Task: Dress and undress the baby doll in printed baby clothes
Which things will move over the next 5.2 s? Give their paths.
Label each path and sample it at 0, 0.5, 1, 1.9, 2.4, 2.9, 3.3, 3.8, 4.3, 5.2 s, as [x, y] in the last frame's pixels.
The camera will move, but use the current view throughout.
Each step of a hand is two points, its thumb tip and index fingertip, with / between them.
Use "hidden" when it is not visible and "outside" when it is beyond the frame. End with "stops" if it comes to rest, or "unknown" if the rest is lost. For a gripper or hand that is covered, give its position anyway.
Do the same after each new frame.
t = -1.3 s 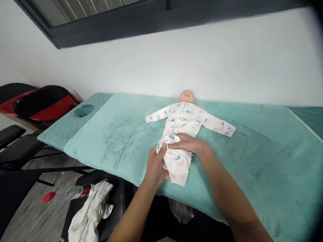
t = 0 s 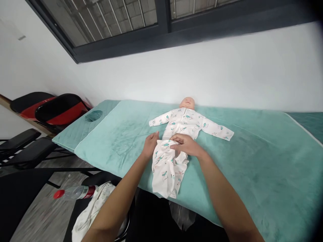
printed baby pants: [169, 166] [171, 166] [171, 166] [171, 165] [170, 160] [172, 156] [171, 157] [170, 155] [170, 155] [167, 153]
printed long-sleeved baby shirt: [184, 124] [182, 122] [179, 123] [170, 108] stops
left hand: [159, 131]/[157, 141] [176, 137]/[175, 127] [148, 120]/[148, 122] [163, 137]/[161, 137] [166, 126]/[163, 127] [167, 126]/[167, 129] [168, 127]/[168, 126] [171, 124]/[165, 126] [169, 120]/[170, 121] [164, 129]/[167, 122]
right hand: [171, 148]/[170, 144] [182, 131]/[188, 123] [196, 125]/[205, 123] [189, 137]/[192, 138] [187, 132]/[189, 135] [189, 124]/[191, 127] [188, 134]/[191, 134] [190, 123]/[192, 124] [188, 121]/[193, 125] [190, 129]/[191, 128]

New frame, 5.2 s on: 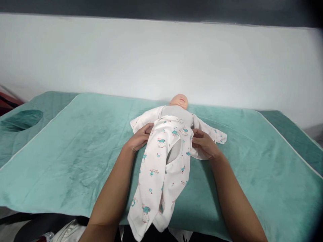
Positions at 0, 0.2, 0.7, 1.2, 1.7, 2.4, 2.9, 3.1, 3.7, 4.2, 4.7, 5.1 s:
printed baby pants: [163, 169] [167, 172] [170, 174] [172, 175] [171, 173] [172, 165] [174, 159] [174, 158] stops
left hand: [155, 138]/[157, 128] [156, 140]/[159, 131] [161, 135]/[156, 133] [157, 132]/[159, 127] [161, 124]/[164, 126] [160, 120]/[162, 121] [159, 116]/[159, 117] [158, 120]/[160, 118] [161, 133]/[162, 128] [164, 131]/[163, 128] [165, 127]/[162, 127] [164, 127]/[162, 125]
right hand: [190, 139]/[190, 135] [192, 135]/[191, 134] [190, 135]/[196, 135] [191, 133]/[192, 130] [191, 129]/[189, 127] [187, 122]/[188, 123] [187, 115]/[189, 118] [186, 118]/[189, 118] [189, 131]/[185, 129] [186, 129]/[187, 126] [187, 127]/[189, 127] [188, 125]/[187, 126]

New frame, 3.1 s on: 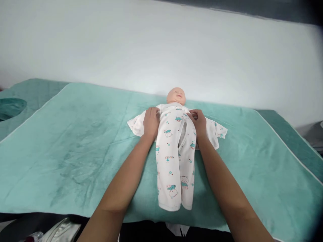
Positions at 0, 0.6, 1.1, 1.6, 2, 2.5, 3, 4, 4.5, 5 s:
left hand: [158, 115]/[161, 113] [162, 129]/[163, 123] [165, 127]/[163, 124] [166, 122]/[163, 122] [165, 122]/[163, 121] [160, 121]/[159, 119] [163, 118]/[160, 120] [158, 118]/[156, 124] [156, 118]/[153, 123] [160, 159]/[162, 159]
right hand: [188, 114]/[190, 114] [190, 127]/[186, 125] [188, 125]/[188, 123] [188, 123]/[191, 123] [189, 121]/[189, 122] [191, 120]/[192, 119] [184, 126]/[195, 131] [172, 108]/[175, 107] [166, 105]/[167, 105] [183, 188]/[186, 184]

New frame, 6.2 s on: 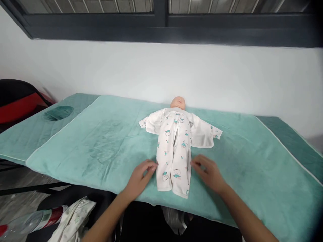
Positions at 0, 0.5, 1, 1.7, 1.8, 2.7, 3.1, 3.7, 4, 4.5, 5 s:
printed baby pants: [174, 151] [177, 147] [177, 149] [172, 144] [174, 144] [182, 152] [178, 169] stops
printed long-sleeved baby shirt: [177, 118] [177, 118] [177, 118] [177, 118] [177, 118] [177, 118] [177, 118] [178, 120] [176, 118] [179, 120] [177, 127]
left hand: [154, 167]/[158, 168] [167, 133]/[171, 130] [168, 136]/[170, 133] [167, 136]/[168, 129] [169, 137]/[169, 129] [164, 146]/[167, 149] [163, 142]/[162, 146] [148, 124]/[147, 124] [149, 124]/[149, 124] [187, 128]/[190, 129] [171, 109]/[170, 109]
right hand: [192, 162]/[191, 166] [190, 141]/[185, 131] [189, 140]/[187, 138] [179, 136]/[177, 134] unknown

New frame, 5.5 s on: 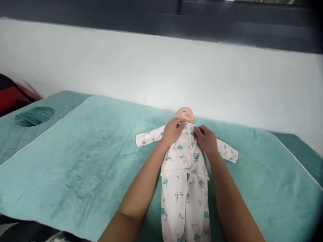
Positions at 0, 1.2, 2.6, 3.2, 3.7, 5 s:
right hand: [194, 128]/[194, 135] [185, 122]/[188, 125] [189, 121]/[186, 122] [187, 123]/[185, 123] [184, 127]/[182, 126] [188, 128]/[187, 128]

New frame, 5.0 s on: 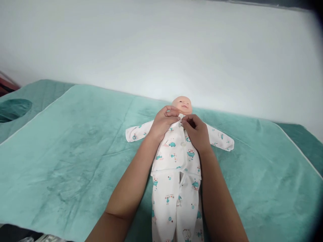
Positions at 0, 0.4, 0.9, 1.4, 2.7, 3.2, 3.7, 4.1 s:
left hand: [181, 120]/[177, 111] [181, 120]/[179, 113] [179, 120]/[183, 115] [179, 120]/[182, 116] [181, 118]/[183, 117] [180, 115]/[184, 114] [181, 126]/[178, 133] [188, 130]/[184, 134]
right hand: [184, 122]/[183, 122] [183, 122]/[184, 118] [184, 117]/[184, 118] [183, 117]/[184, 119] [187, 118]/[188, 116] [191, 116]/[192, 115] [186, 128]/[188, 132] [184, 137]/[187, 132]

